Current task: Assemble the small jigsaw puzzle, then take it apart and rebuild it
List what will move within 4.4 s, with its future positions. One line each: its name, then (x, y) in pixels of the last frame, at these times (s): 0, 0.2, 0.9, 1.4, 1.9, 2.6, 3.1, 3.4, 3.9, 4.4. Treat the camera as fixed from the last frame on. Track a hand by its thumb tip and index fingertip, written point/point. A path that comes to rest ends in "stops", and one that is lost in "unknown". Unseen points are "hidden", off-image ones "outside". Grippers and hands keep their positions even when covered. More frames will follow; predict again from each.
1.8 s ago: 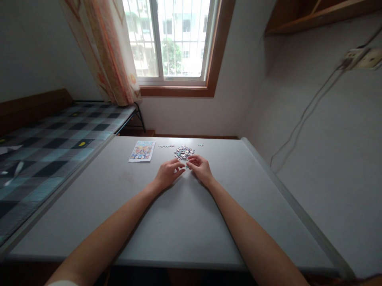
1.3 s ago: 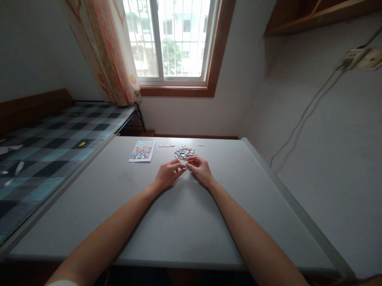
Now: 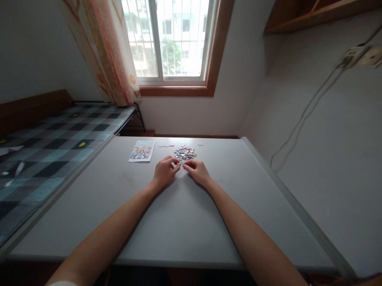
left hand: (180, 165)/(179, 165) (180, 165)/(180, 165) (179, 163)/(182, 156) (181, 164)/(184, 160) stops

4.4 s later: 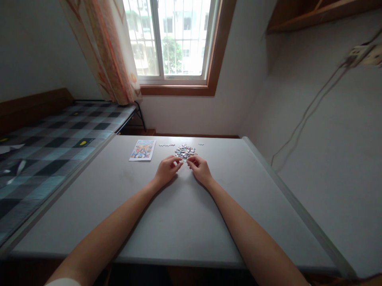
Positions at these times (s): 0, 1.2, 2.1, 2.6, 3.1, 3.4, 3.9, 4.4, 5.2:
pile of loose jigsaw pieces: (186, 151) (186, 151) (186, 151) (186, 151) (186, 151) (186, 151) (186, 151) (189, 152) (194, 152)
small jigsaw piece: (187, 160) (185, 161) (185, 161) (185, 161) (184, 161) (185, 161) (193, 157) (199, 154) (202, 153)
left hand: (182, 163)/(183, 161) (182, 162)/(183, 160) (181, 162)/(184, 160) (181, 162)/(184, 160) (181, 162)/(183, 160) (182, 163)/(183, 156) (188, 164)/(179, 150) (196, 156)/(190, 143) (200, 155)/(196, 148)
right hand: (187, 161)/(187, 162) (186, 162)/(186, 164) (186, 163)/(185, 164) (186, 164)/(186, 165) (186, 164)/(186, 165) (186, 163)/(186, 164) (193, 157)/(193, 158) (198, 154)/(198, 155) (203, 153)/(203, 153)

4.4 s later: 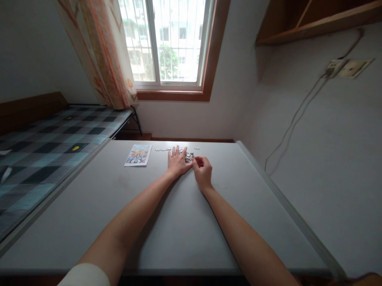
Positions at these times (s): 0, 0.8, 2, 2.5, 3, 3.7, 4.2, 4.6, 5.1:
small jigsaw piece: (194, 159) (198, 157) (185, 154) (176, 151) (173, 149) stops
left hand: (191, 161)/(186, 147) (195, 159)/(192, 153) (177, 172)/(170, 160) (177, 172)/(171, 160) unknown
right hand: (194, 159)/(194, 159) (199, 157)/(198, 158) (186, 155)/(185, 157) (178, 151)/(178, 152) (176, 151)/(173, 150) (175, 150)/(175, 149) (174, 150)/(174, 149) (178, 144)/(178, 141) (196, 153)/(197, 150)

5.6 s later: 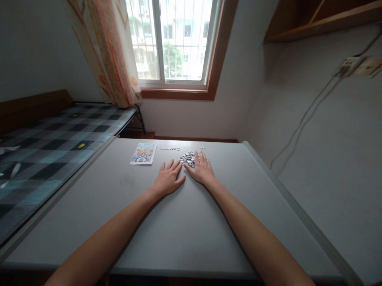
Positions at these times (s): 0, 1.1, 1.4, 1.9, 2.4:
left hand: (185, 177)/(185, 164) (177, 169)/(177, 160) (177, 170)/(178, 163) (177, 171)/(179, 166) (178, 171)/(179, 167)
right hand: (185, 165)/(196, 152) (179, 155)/(185, 147) (194, 153)/(194, 149) (192, 161)/(192, 158) (192, 160)/(193, 159)

